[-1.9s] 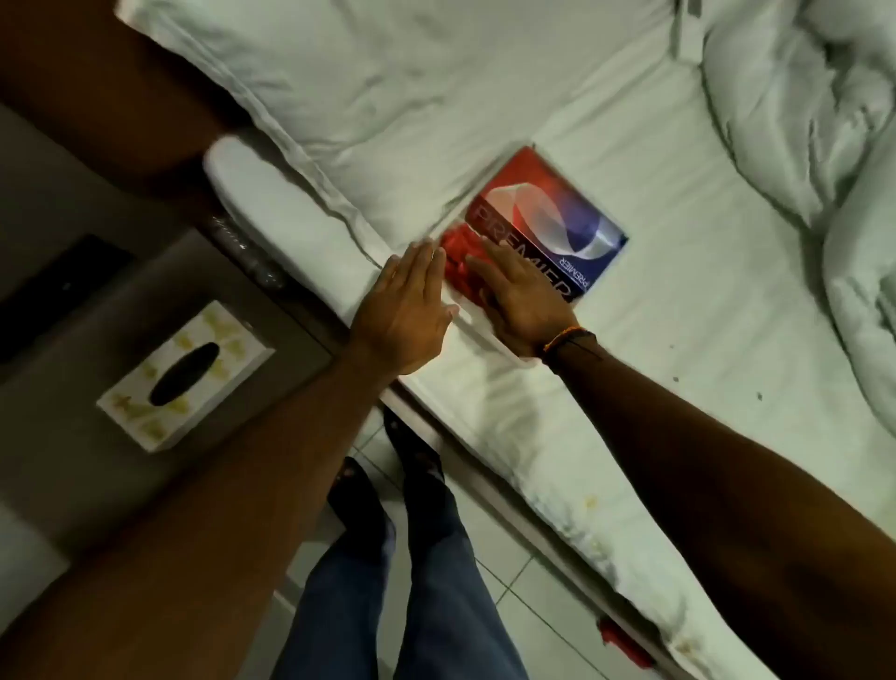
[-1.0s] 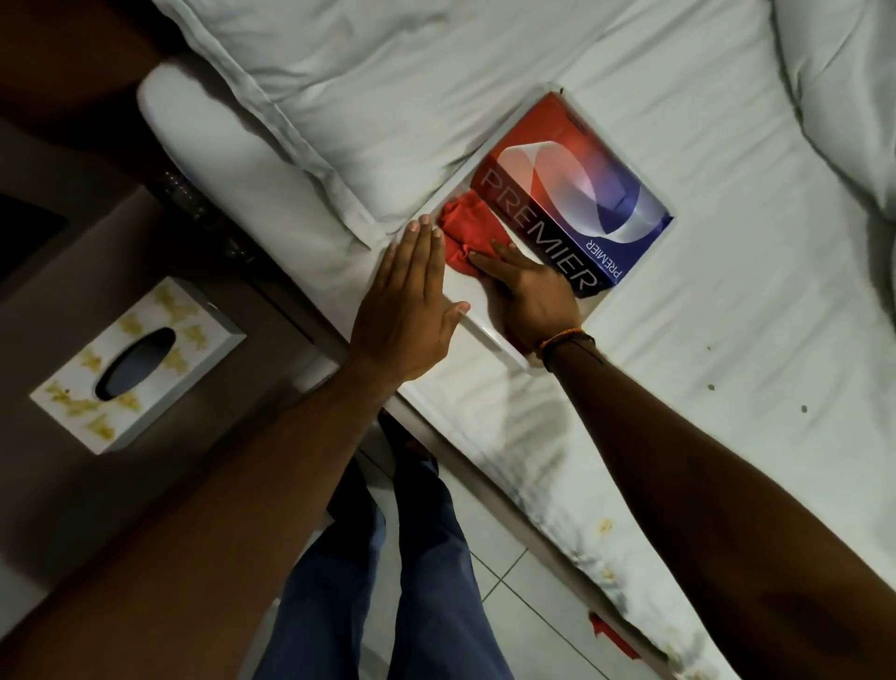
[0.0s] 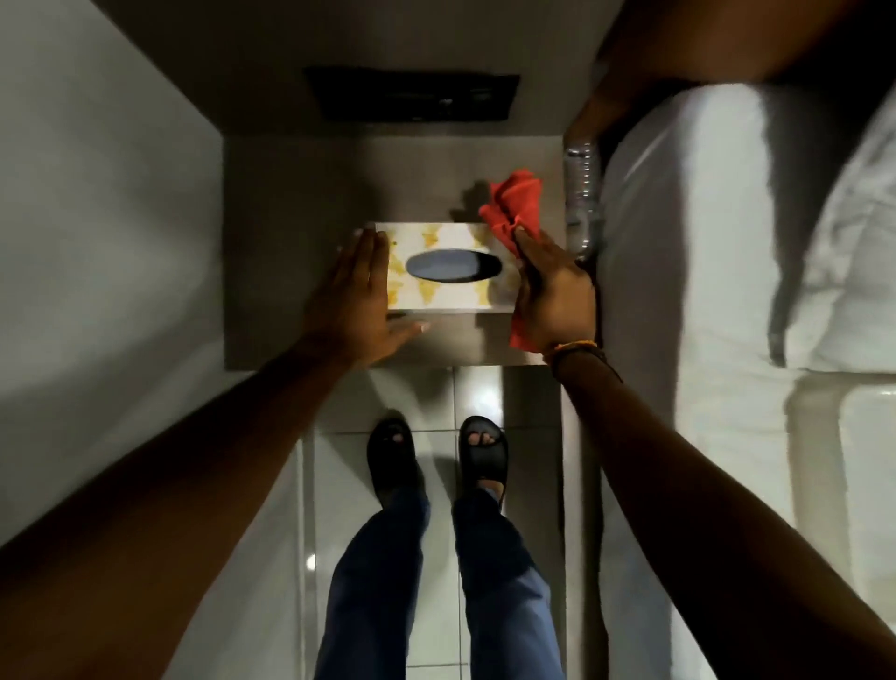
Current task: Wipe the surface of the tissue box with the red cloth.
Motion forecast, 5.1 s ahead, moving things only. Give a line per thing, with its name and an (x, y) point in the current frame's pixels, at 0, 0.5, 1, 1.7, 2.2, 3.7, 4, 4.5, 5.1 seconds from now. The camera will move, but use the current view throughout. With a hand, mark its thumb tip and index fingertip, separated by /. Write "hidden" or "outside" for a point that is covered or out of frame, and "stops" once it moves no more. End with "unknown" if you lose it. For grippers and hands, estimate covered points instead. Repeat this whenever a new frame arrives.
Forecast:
red cloth: (518, 231) (503, 234) (507, 231) (504, 223) (522, 221) (505, 221) (474, 221) (440, 225) (441, 255)
left hand: (424, 327)/(377, 237) (403, 329)/(362, 229) (405, 318)/(379, 216) (403, 315)/(378, 216) (402, 317)/(377, 218) (404, 315)/(378, 217) (406, 312)/(377, 218) (407, 309)/(377, 216) (428, 270)/(400, 182)
right hand: (528, 268)/(521, 228) (495, 273)/(511, 231) (503, 275)/(512, 233) (501, 284)/(508, 226) (505, 272)/(516, 221) (507, 282)/(508, 225) (460, 280)/(468, 229) (411, 271)/(432, 231) (501, 260)/(515, 222)

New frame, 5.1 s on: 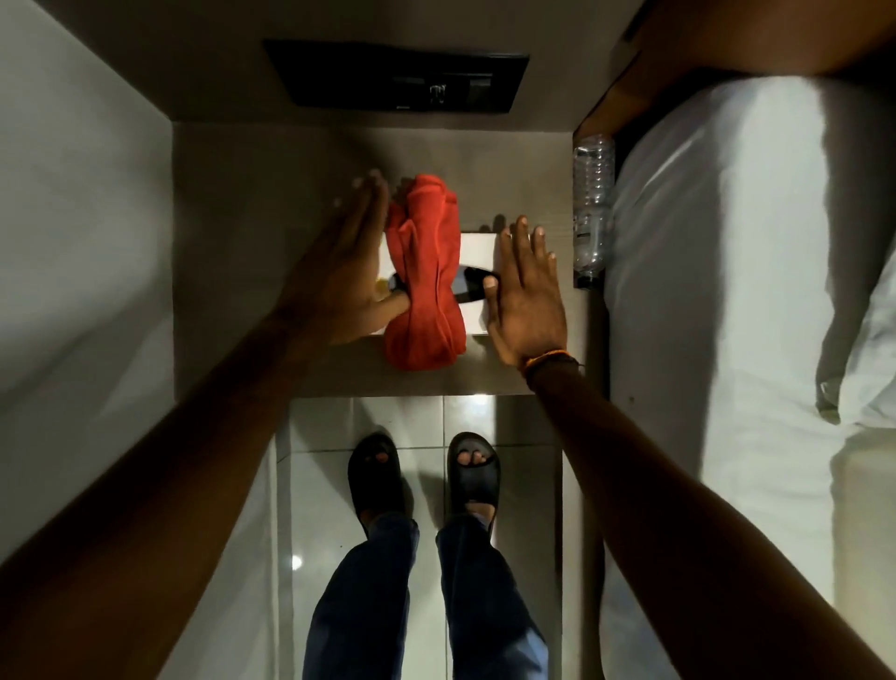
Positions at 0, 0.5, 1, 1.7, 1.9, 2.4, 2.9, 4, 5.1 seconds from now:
red cloth: (424, 273) (422, 237) (374, 239) (413, 237) (373, 235) (458, 236) (374, 238) (439, 238) (446, 234)
left hand: (409, 291)/(375, 187) (446, 265)/(423, 216) (389, 290)/(372, 221) (416, 275)/(414, 228) (369, 269)/(368, 225) (467, 286)/(465, 238) (368, 277)/(364, 226) (455, 282)/(453, 226) (461, 298)/(465, 230)

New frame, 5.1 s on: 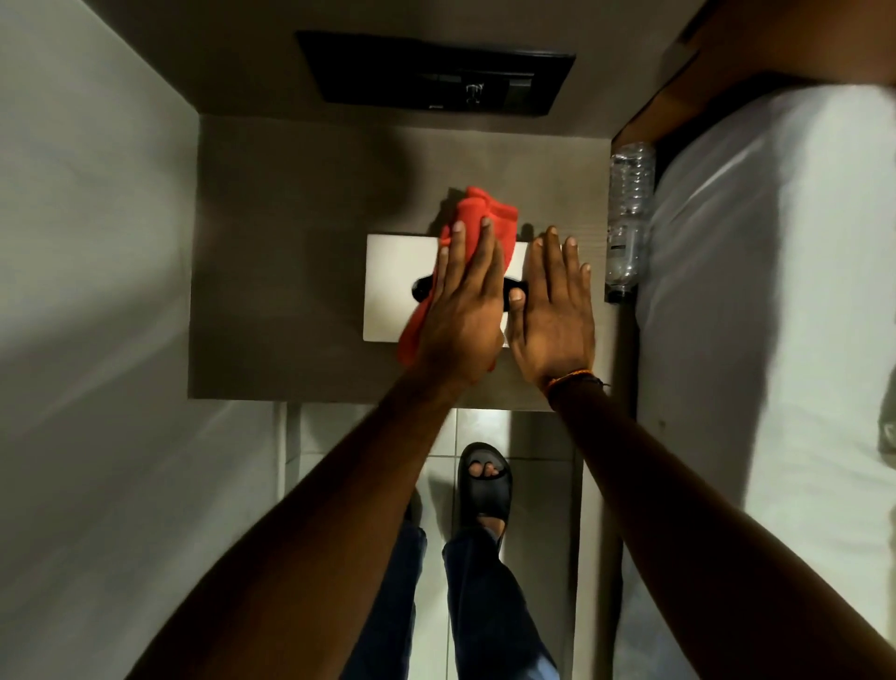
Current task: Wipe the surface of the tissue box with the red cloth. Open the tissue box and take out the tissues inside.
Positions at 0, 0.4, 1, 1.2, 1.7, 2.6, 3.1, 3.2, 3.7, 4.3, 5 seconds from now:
red cloth: (476, 241) (410, 237) (482, 242) (499, 264) (487, 240) outside outside outside outside outside outside
left hand: (488, 309)/(497, 238) (410, 285)/(405, 230) (507, 294)/(495, 225) (495, 263)/(478, 214) (416, 286)/(394, 232) (728, 396)/(696, 305) outside outside outside (637, 384)/(591, 305) (374, 298)/(378, 305)
right hand: (523, 287)/(544, 243) (525, 287)/(545, 242) (531, 287)/(545, 242) (536, 284)/(545, 239) (444, 290)/(468, 236) outside outside outside outside outside/(888, 369) (561, 302)/(557, 310)

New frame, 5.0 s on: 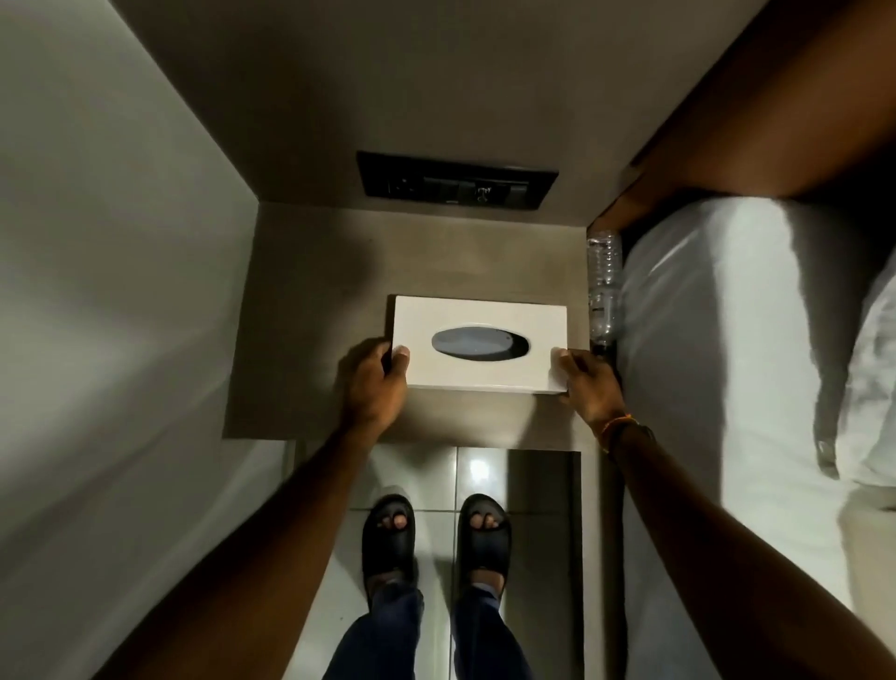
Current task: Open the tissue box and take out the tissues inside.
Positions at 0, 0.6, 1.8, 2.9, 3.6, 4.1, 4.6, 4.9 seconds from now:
white tissue box cover with oval slot: (480, 344) (479, 344) (475, 366) (472, 268) stops
left hand: (399, 347)/(401, 354) (396, 339)/(402, 351) (389, 350)/(389, 361) (400, 260)/(396, 297) (850, 400)/(776, 358) outside outside outside
right hand: (555, 351)/(551, 359) (554, 351)/(551, 349) (561, 370)/(556, 366) (550, 264)/(546, 278) outside outside outside outside

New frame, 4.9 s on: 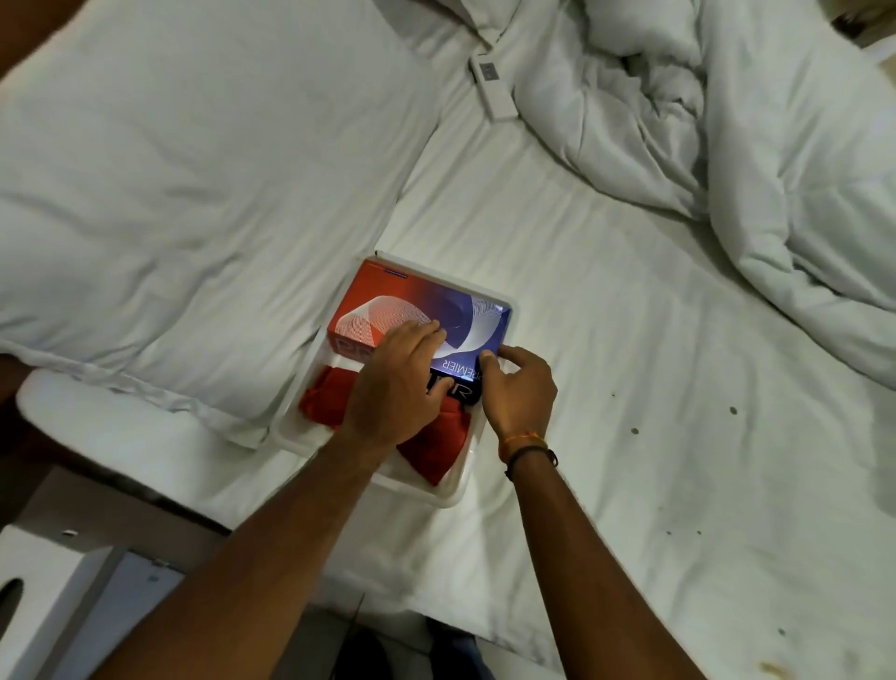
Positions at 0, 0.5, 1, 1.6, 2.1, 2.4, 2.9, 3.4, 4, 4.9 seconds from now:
red and blue Premier tissue carton: (421, 324) (411, 317) (402, 315) (403, 273) (372, 271) (361, 273) (355, 272) (363, 269) (348, 281) (358, 271)
left hand: (449, 385)/(436, 330) (452, 367)/(435, 323) (449, 394)/(436, 312) (416, 328)/(381, 251) (400, 329)/(326, 235) (388, 323)/(331, 249) (308, 253)/(283, 233) (359, 289)/(326, 249) (304, 245)/(296, 277) (360, 291)/(328, 245)
right hand: (488, 348)/(496, 346) (482, 335)/(468, 338) (482, 295)/(455, 304) (462, 261)/(457, 250) (348, 258)/(361, 242) (350, 252)/(356, 253) (381, 242)/(393, 240) (446, 277)/(421, 252) (370, 235)/(378, 193) unknown

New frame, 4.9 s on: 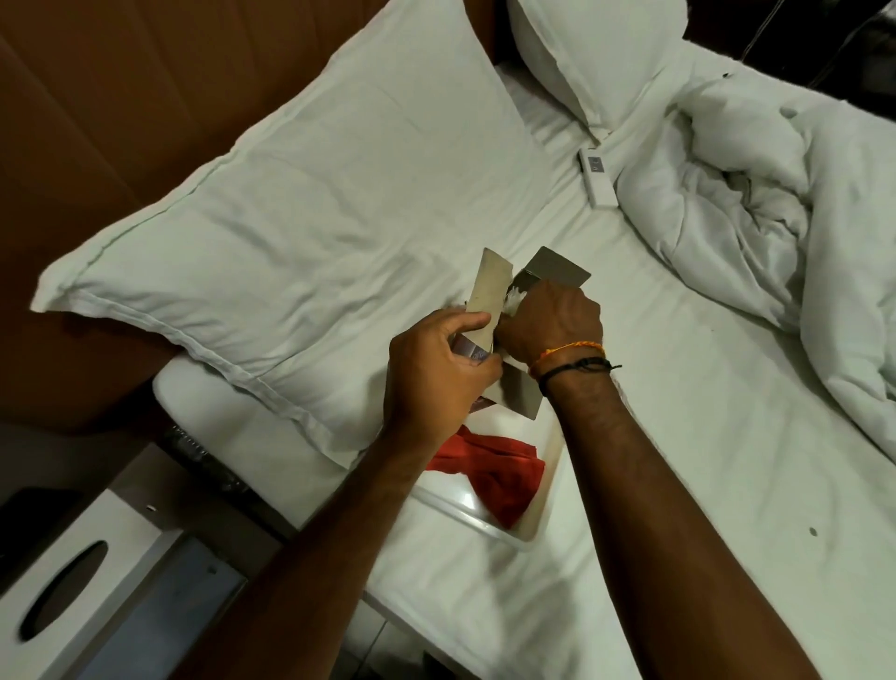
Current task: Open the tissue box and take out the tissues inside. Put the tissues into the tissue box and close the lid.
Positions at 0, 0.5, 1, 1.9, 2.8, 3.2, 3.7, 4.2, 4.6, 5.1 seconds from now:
red and blue Premier tissue carton: (490, 334) (496, 337) (494, 339) (514, 341) (511, 371) (518, 398) (518, 398) (518, 398) hidden hidden
stack of white tissues: hidden hidden (510, 292) (613, 315) outside (489, 389) outside outside outside outside
left hand: (501, 355)/(480, 311) (497, 354)/(481, 312) (504, 350)/(482, 306) (538, 359)/(526, 314) (630, 413)/(626, 383) (441, 399)/(483, 394) (32, 661)/(47, 605) outside outside outside

